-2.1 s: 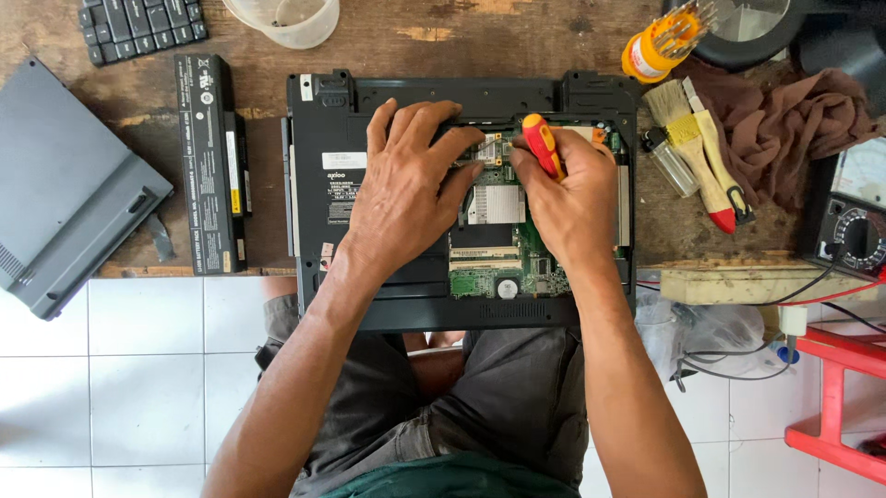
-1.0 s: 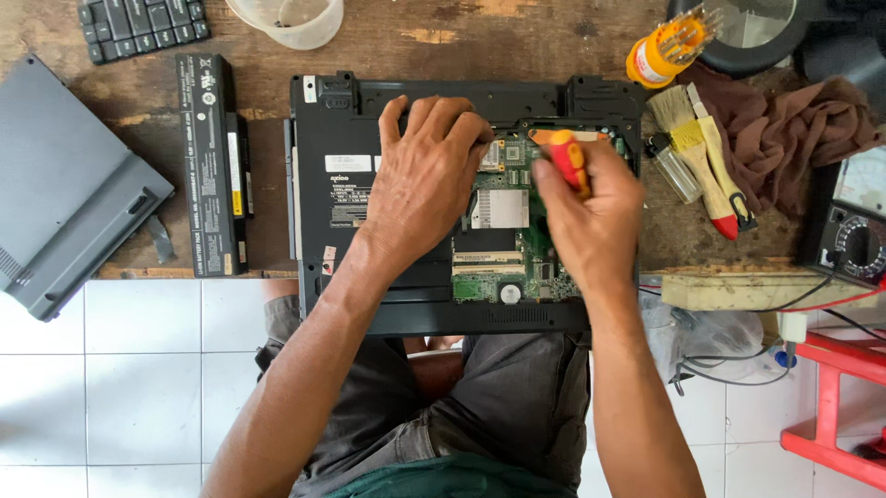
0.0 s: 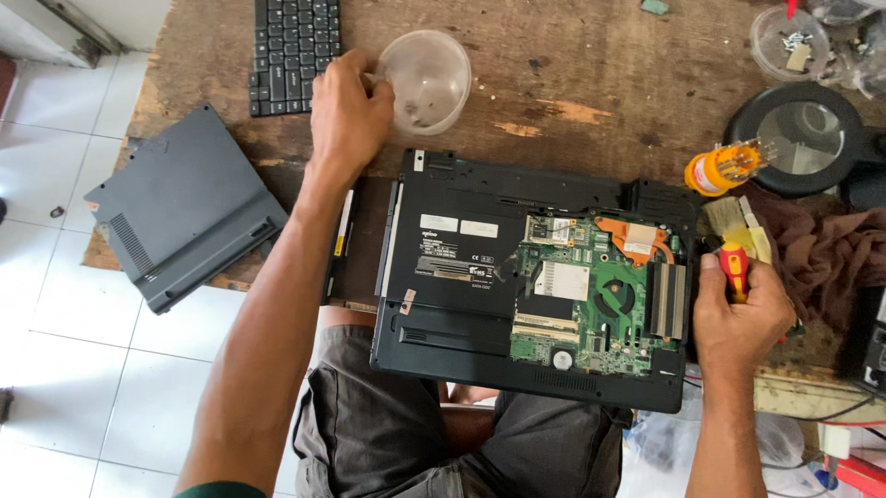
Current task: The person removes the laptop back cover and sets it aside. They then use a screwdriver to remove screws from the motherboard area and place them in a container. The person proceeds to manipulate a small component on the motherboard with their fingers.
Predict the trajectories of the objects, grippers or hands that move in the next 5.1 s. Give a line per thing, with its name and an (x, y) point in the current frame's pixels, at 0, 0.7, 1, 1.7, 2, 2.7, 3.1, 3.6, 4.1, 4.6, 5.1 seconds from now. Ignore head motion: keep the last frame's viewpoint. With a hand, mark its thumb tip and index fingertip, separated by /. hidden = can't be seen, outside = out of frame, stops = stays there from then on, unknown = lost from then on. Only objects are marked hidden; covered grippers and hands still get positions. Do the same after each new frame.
red and yellow screwdriver: (734, 268) (671, 308) (513, 294) (500, 289) (504, 287) (575, 256) (603, 264) (692, 317) (660, 362) (653, 360) (662, 359)
clear round plastic container: (422, 82) (477, 243) (483, 254) (488, 253) (483, 247) (467, 231) stops
left hand: (380, 85)/(380, 78) (440, 217)/(449, 193) (444, 229)/(455, 209) (446, 230)/(457, 208) (432, 228)/(449, 205) (484, 251)/(483, 207) (490, 251)/(488, 248) (578, 349)/(584, 338) (556, 318)/(569, 310) (561, 318)/(568, 309) (574, 320)/(581, 320)
right hand: (716, 259)/(728, 275) (642, 307)/(662, 286) (498, 302)/(506, 275) (488, 294)/(494, 278) (492, 293)/(499, 276) (585, 261)/(593, 247) (609, 271)/(619, 256) (687, 327)/(711, 310) (646, 362)/(677, 344) (636, 358)/(665, 340) (648, 357)/(673, 337)

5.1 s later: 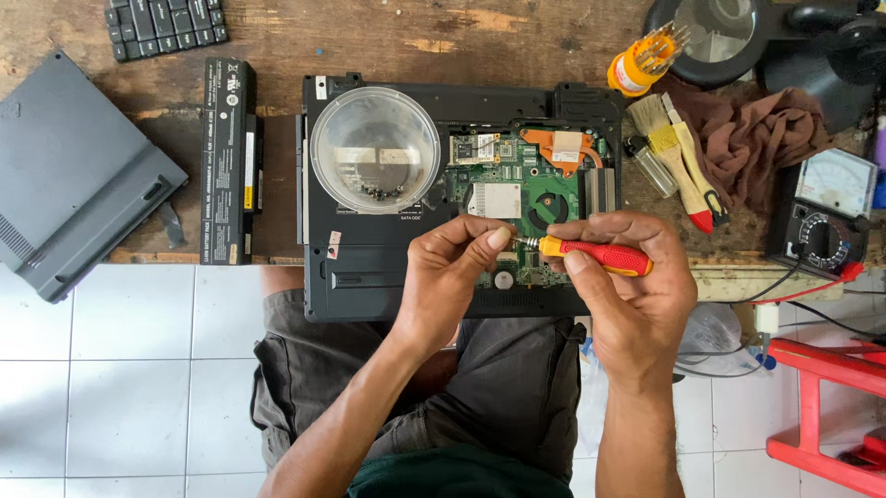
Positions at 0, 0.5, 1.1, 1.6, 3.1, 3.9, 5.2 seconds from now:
red and yellow screwdriver: (587, 255) (588, 255) (591, 252) (599, 246) (545, 152) (524, 129) (520, 134)
left hand: (503, 234)/(511, 235) (501, 234)/(508, 233) (504, 233)/(505, 239) (504, 237)/(506, 214) (499, 204)/(485, 164) stops
right hand: (573, 254)/(595, 231) (575, 255)/(597, 232) (575, 253)/(601, 230) (593, 243)/(617, 222) (531, 156)/(536, 121) (494, 143)/(517, 121) (516, 147)/(510, 138)

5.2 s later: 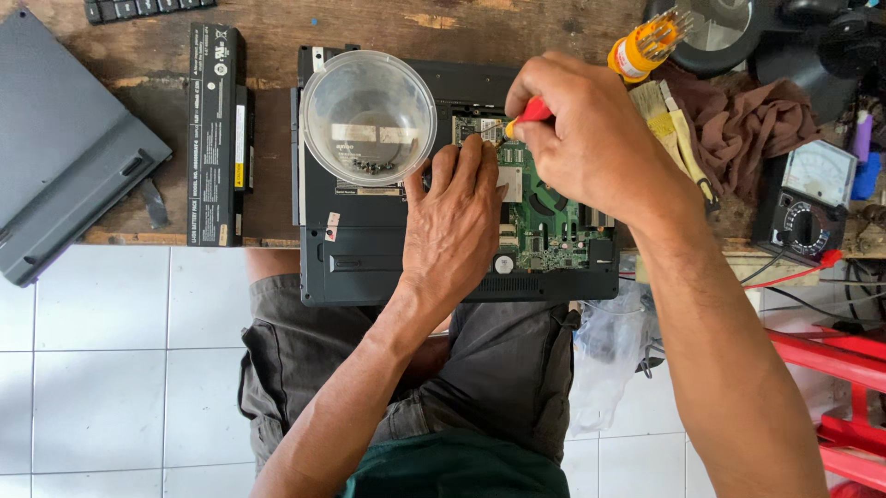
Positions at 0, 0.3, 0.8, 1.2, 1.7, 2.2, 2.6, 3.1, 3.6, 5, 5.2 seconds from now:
red and yellow screwdriver: (530, 115) (541, 107) (525, 121) (526, 121) (538, 108) (534, 118) (536, 121) (533, 119) (532, 114) (541, 179) (487, 193)
clear round plastic container: (368, 119) (368, 119) (368, 119) (368, 119) (368, 119) (368, 119) (368, 119) (368, 119) (368, 119) (397, 148) (399, 155)
left hand: (497, 189)/(487, 145) (498, 188)/(487, 146) (496, 189)/(487, 147) (500, 190)/(488, 148) (499, 190)/(489, 148) (497, 195)/(486, 146) (499, 194)/(486, 146) (500, 193)/(488, 147) (499, 189)/(488, 144) (417, 204)/(328, 101) (417, 206)/(334, 115)
right hand: (525, 129)/(520, 118) (500, 111)/(536, 112) (490, 107)/(527, 95) (494, 120)/(517, 99) (497, 126)/(524, 107) (525, 126)/(524, 95) (520, 133)/(528, 107) (511, 134)/(547, 104) (512, 137)/(516, 107) (523, 193)/(540, 165) (476, 206)/(489, 180)

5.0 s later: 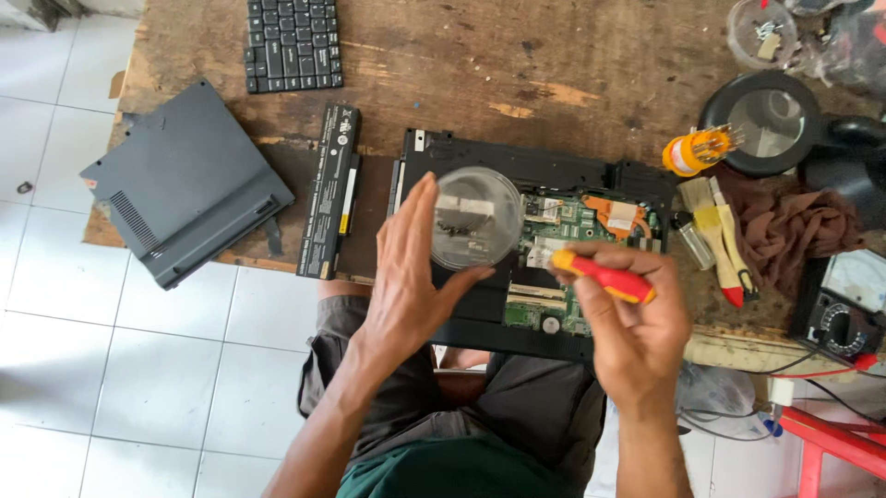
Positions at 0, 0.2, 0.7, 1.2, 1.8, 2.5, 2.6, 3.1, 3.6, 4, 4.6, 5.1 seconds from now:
red and yellow screwdriver: (597, 274) (550, 277) (502, 250) (498, 248) (517, 245) (488, 252) (489, 245) (495, 246) (505, 246) (492, 248) (562, 227) (556, 232)
clear round plastic container: (472, 219) (473, 225) (478, 225) (478, 224) (478, 224) (476, 226) (477, 225) (478, 225) (478, 227) (479, 227) (463, 199) (466, 197)
left hand: (484, 268)/(431, 187) (485, 271)/(436, 200) (479, 265)/(440, 197) (486, 271)/(443, 196) (494, 272)/(441, 193) (481, 272)/(439, 196) (483, 273)/(439, 196) (484, 270)/(440, 194) (488, 271)/(441, 195) (479, 273)/(442, 196) (488, 247)/(433, 168) (492, 226)/(473, 223)
right hand: (581, 283)/(597, 262) (539, 286)/(552, 266) (487, 259)/(498, 237) (486, 250)/(493, 233) (508, 248)/(519, 229) (475, 258)/(483, 237) (480, 248)/(486, 229) (488, 247)/(494, 227) (493, 248)/(505, 227) (481, 250)/(490, 232) (564, 225)/(573, 212) (555, 233)/(567, 216)

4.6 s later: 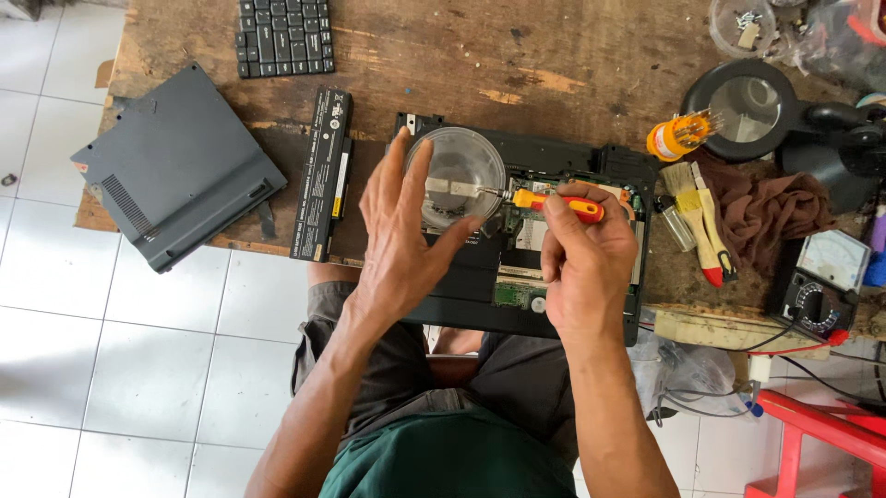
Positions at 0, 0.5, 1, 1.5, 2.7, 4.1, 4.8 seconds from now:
red and yellow screwdriver: (551, 205) (546, 209) (543, 217) (548, 218) (540, 217) (558, 232) (655, 217)
left hand: (480, 226)/(426, 147) (484, 203)/(466, 200) (479, 204)/(463, 203) (485, 207)/(468, 206) (477, 193)/(472, 194) (494, 207)/(491, 191) (575, 258)/(548, 208)
right hand: (553, 202)/(562, 191) (544, 209)/(556, 194) (531, 220)/(548, 203) (536, 222)/(552, 206) (528, 214)/(545, 199) (546, 229)/(563, 213) (645, 220)/(660, 199)

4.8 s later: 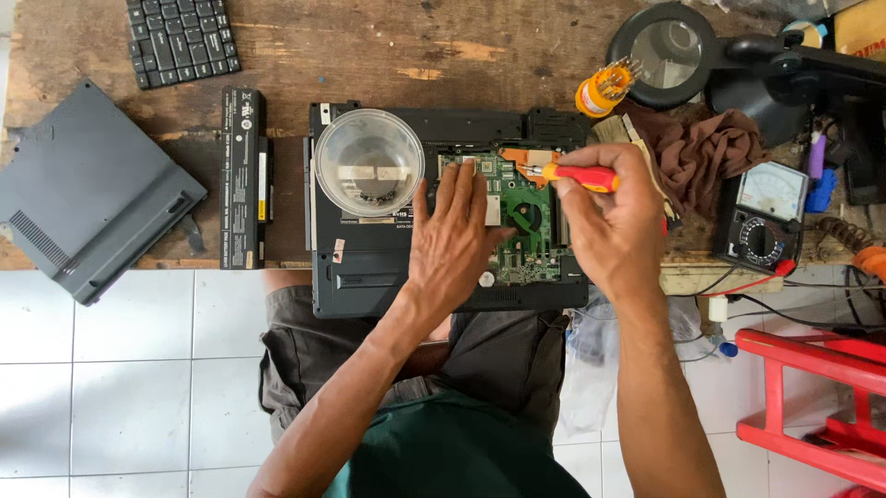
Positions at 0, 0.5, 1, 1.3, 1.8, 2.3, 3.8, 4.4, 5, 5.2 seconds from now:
red and yellow screwdriver: (574, 176) (528, 154) (533, 149) (551, 147) (539, 138) (574, 153) (503, 197) (649, 203) (608, 176) (599, 171)
left hand: (514, 229)/(482, 183) (508, 224)/(465, 167) (508, 223)/(466, 168) (508, 222)/(464, 169) (507, 221)/(467, 167) (498, 221)/(473, 170) (423, 199)/(433, 192) (374, 173)/(361, 175) (483, 212)/(478, 182) (497, 211)/(478, 181)
right hand: (566, 181)/(577, 156) (517, 160)/(527, 134) (525, 154)/(532, 126) (540, 151)/(555, 124) (529, 142)/(541, 121) (566, 161)/(589, 135) (493, 200)/(511, 168) (644, 191)/(679, 176) (596, 186)/(611, 154) (593, 174)/(598, 154)

